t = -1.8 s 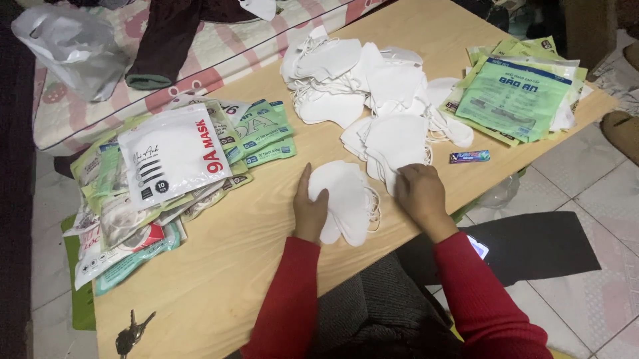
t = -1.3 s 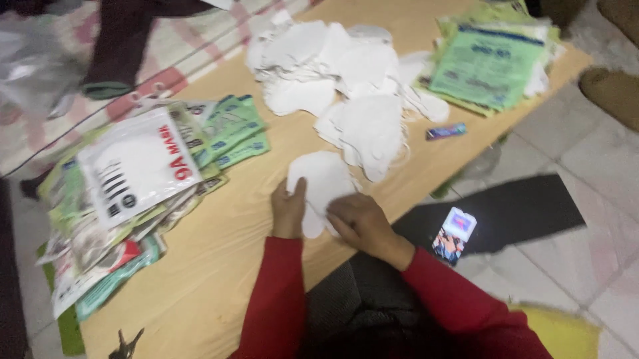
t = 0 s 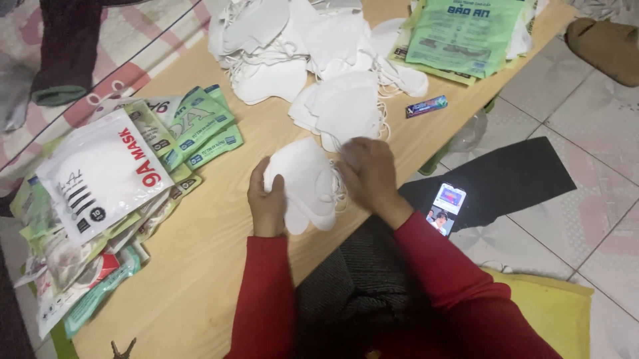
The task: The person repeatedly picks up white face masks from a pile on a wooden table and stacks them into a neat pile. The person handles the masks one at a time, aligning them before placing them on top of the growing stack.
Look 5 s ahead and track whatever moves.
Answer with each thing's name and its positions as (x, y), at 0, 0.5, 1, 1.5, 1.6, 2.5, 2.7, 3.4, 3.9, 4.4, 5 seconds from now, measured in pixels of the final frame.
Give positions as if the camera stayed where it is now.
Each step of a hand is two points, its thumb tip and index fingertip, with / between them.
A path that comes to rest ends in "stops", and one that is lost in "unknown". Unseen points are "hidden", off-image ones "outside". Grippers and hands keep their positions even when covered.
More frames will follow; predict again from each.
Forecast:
left hand: (278, 175)/(266, 159) (274, 168)/(276, 163) (281, 177)/(260, 157) (271, 166)/(276, 162) (264, 162)/(278, 163) (255, 164)/(274, 162) (274, 172)/(275, 164) (273, 170)/(275, 162) (271, 170)/(272, 165) (271, 169)/(272, 168) (279, 171)/(260, 159)
right hand: (338, 166)/(339, 153) (340, 171)/(342, 166) (347, 153)/(346, 139) (338, 163)/(333, 154) (326, 189)/(320, 182) (321, 186)/(313, 182) (319, 197)/(311, 189) (337, 153)/(332, 148) (318, 180)/(314, 175) (343, 143)/(343, 133) (310, 187)/(307, 174)

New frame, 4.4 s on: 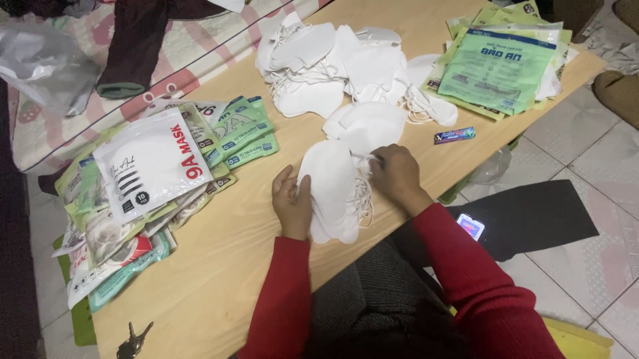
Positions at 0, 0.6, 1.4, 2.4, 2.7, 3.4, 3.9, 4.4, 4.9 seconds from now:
white face mask: hidden (387, 146) (387, 146) (387, 146) (387, 146) (387, 146) (403, 153) (397, 177) (340, 201)
left hand: (306, 178)/(306, 177) (313, 181)/(296, 168) (309, 186)/(286, 170) (317, 186)/(309, 176) (318, 190)/(309, 173) (318, 189)/(317, 183) (308, 181)/(303, 178) (300, 186)/(296, 175) (309, 180)/(299, 172)
right hand: (374, 163)/(375, 154) (340, 199)/(338, 187) (376, 171)/(374, 168) (327, 226)/(326, 212) (371, 206)/(383, 175) (343, 173)/(342, 166) (394, 163)/(407, 141) (413, 129)/(415, 123) (339, 178)/(338, 178)

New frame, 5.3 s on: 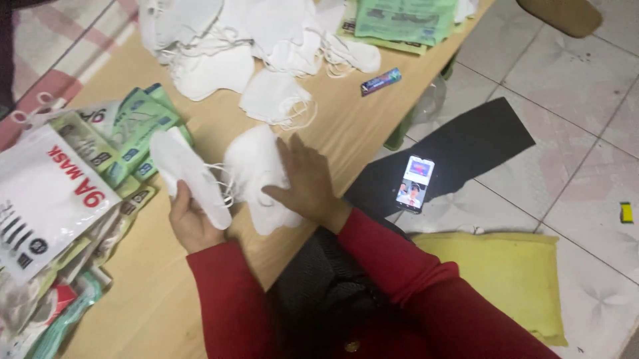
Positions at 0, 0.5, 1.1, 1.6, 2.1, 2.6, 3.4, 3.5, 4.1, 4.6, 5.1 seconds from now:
stack of white face masks: (190, 175) (209, 176) (255, 187) (258, 178) (263, 184) (258, 184) (261, 181) (259, 180) (254, 179) stops
bunch of white face masks: (260, 177) (280, 130) (305, 107) stops
left hand: (181, 186)/(175, 174) (196, 184)/(183, 170) (222, 172)/(225, 164) (229, 174)/(225, 163) (238, 179)/(230, 162) (223, 170)/(228, 162) (232, 181)/(222, 166) (229, 181)/(220, 167) (230, 177)/(223, 171) (226, 181)/(199, 162) (231, 179)/(186, 163)
right hand: (264, 188)/(278, 138) (291, 140)/(291, 96) (300, 120)/(304, 115) (280, 168)/(283, 153) (305, 140)/(307, 134) (265, 192)/(265, 188) (319, 133)/(317, 128) (323, 128)/(320, 122) (294, 162)/(290, 151) (303, 146)/(305, 142) (290, 160)/(283, 151)

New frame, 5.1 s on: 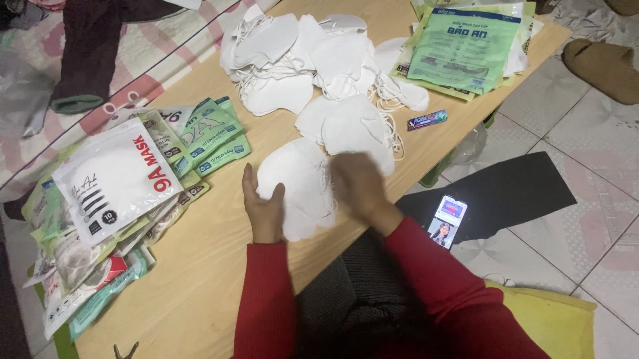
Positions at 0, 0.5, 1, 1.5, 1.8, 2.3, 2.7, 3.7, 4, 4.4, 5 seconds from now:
left hand: (280, 186)/(245, 166) (282, 186)/(279, 174) (279, 181)/(279, 178) (280, 186)/(264, 166) (276, 175)/(280, 172) (278, 180)/(279, 177) (281, 180)/(276, 169) (282, 183)/(275, 169) (284, 177)/(285, 177) (282, 182)/(279, 173) (283, 178)/(285, 177)
right hand: (336, 176)/(330, 167) (362, 149)/(360, 146) (313, 190)/(309, 184) (360, 148)/(357, 145) (324, 176)/(325, 172) (364, 151)/(361, 142) (340, 167)/(339, 166) (353, 154)/(353, 149) (307, 199)/(307, 193) (364, 154)/(361, 149) (304, 196)/(303, 191)

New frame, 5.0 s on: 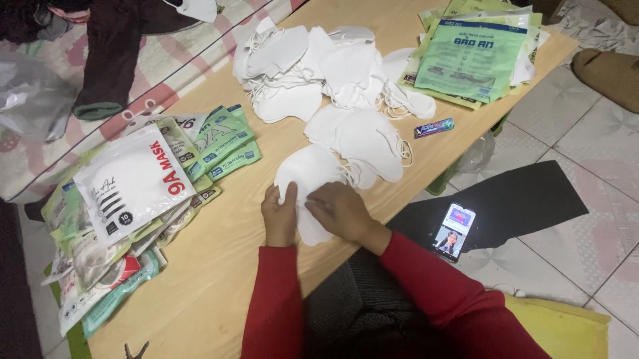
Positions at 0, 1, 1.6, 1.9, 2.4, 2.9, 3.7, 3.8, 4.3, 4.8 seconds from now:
left hand: (293, 182)/(295, 181) (286, 183)/(290, 175) (291, 188)/(285, 173) (286, 182)/(287, 175) (292, 185)/(292, 181) (287, 186)/(274, 173) (268, 178)/(287, 169) (275, 178)/(288, 170) (268, 180)/(283, 176) (283, 184)/(285, 182)
right hand: (314, 200)/(313, 195) (316, 198)/(315, 193) (372, 164)/(371, 157) (360, 170)/(357, 162) (363, 161)/(363, 149) (357, 169)/(355, 161) (323, 192)/(322, 186) (320, 197)/(318, 192) (315, 210)/(312, 205) (370, 157)/(381, 144)

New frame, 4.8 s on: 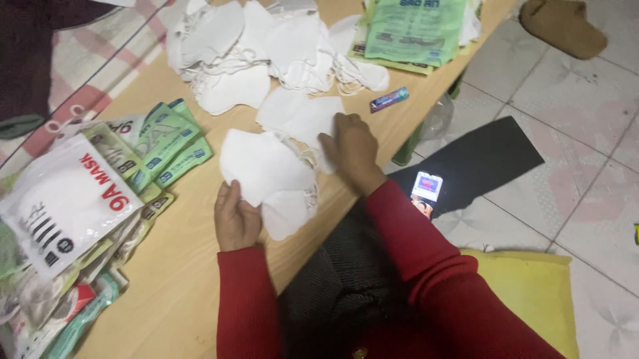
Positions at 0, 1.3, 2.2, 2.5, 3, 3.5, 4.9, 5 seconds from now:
stack of white face masks: (272, 182) (220, 177) (267, 187) (269, 190) (284, 186) stops
left hand: (235, 181)/(237, 180) (198, 193)/(206, 178) (249, 190)/(215, 174) (244, 184)/(247, 174) (245, 184)/(252, 179) (254, 187)/(263, 181) stops
right hand: (324, 140)/(335, 125) (276, 194)/(285, 151) (328, 123)/(329, 117) (319, 144)/(318, 141) (303, 167)/(299, 167) (312, 163)/(304, 163) (313, 166)/(302, 167) (313, 166)/(302, 168)

